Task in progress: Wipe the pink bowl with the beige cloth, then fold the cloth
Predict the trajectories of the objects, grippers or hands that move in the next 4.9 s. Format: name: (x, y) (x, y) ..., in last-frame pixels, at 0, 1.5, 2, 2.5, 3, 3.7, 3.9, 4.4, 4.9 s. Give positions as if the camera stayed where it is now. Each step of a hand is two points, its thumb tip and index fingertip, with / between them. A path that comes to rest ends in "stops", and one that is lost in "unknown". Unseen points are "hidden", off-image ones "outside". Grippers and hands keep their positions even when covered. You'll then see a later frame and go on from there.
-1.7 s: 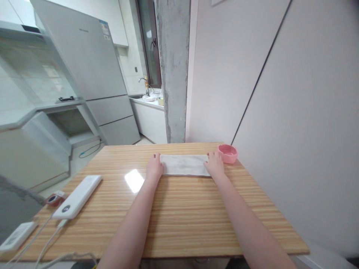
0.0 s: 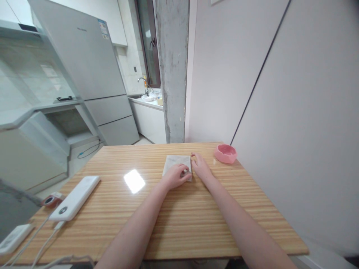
beige cloth: (178, 165) (241, 183) stops
pink bowl: (225, 154) (225, 154) (225, 154) (225, 154) (225, 154) (225, 154) (225, 154) (225, 153) (186, 155)
left hand: (188, 173)/(188, 174) (180, 172)/(181, 176) (179, 171)/(183, 174) (180, 173)/(183, 176) (180, 172)/(184, 175) (181, 172)/(184, 175) (177, 170)/(175, 175) (179, 169)/(174, 174) (181, 168)/(182, 155)
right hand: (193, 161)/(189, 156) (177, 167)/(175, 171) (178, 167)/(176, 171) (179, 166)/(176, 172) (179, 166)/(176, 172) (179, 166)/(176, 171) (189, 162)/(189, 158) (219, 158)/(223, 153) (190, 165)/(186, 160)

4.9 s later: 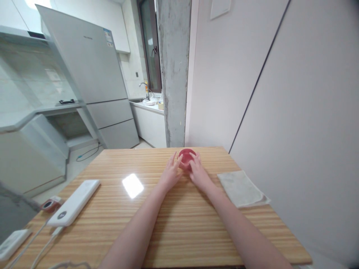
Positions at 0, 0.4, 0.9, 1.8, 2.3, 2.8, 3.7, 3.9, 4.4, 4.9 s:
beige cloth: (242, 188) (242, 188) (246, 187) (175, 187) (117, 190) stops
pink bowl: (187, 159) (162, 157) (123, 164) stops
left hand: (182, 173)/(182, 160) (163, 165)/(162, 163) (130, 168)/(126, 165) (161, 182)/(163, 164) (104, 187)/(107, 174) (170, 170)/(173, 170) (184, 170)/(188, 167) stops
right hand: (191, 169)/(187, 165) (188, 169)/(187, 158) (215, 176)/(213, 174) (185, 166)/(186, 162) (187, 169)/(186, 165) (186, 167)/(184, 166) (184, 169)/(180, 167) stops

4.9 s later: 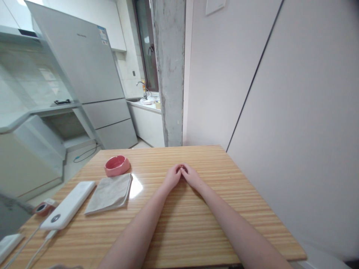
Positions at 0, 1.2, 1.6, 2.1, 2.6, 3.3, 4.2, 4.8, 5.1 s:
beige cloth: (110, 193) (110, 193) (110, 193) (110, 193) (114, 191) (154, 189) (179, 165) stops
pink bowl: (117, 165) (125, 161) (175, 164) (176, 167) (175, 168) (177, 168) (172, 167) (172, 163) (171, 162)
left hand: (181, 170)/(185, 166) (138, 163)/(136, 161) (177, 173)/(177, 172) (179, 177)/(181, 173) (105, 181)/(107, 175) (151, 184)/(152, 180) (170, 166)/(172, 161) (175, 164)/(166, 159) (173, 168)/(167, 155)
right hand: (181, 169)/(177, 167) (185, 162)/(181, 165) (184, 164)/(183, 157) (182, 166)/(180, 164) (182, 166)/(180, 167) (177, 171)/(177, 157) (178, 178)/(174, 172) (177, 177)/(173, 174) (175, 177)/(171, 175)

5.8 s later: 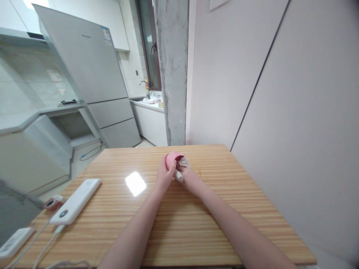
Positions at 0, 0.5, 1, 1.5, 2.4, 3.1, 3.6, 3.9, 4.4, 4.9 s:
right hand: (176, 177)/(170, 174) (178, 174)/(173, 166) stops

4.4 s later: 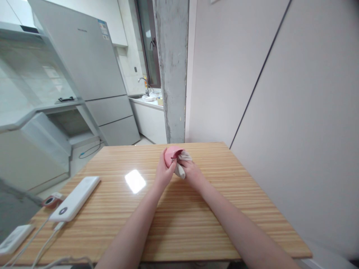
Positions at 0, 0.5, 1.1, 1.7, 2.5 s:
left hand: (177, 160)/(167, 149) (177, 161)/(169, 149) (177, 161)/(168, 149) (174, 158)/(165, 150) (171, 157)/(170, 157)

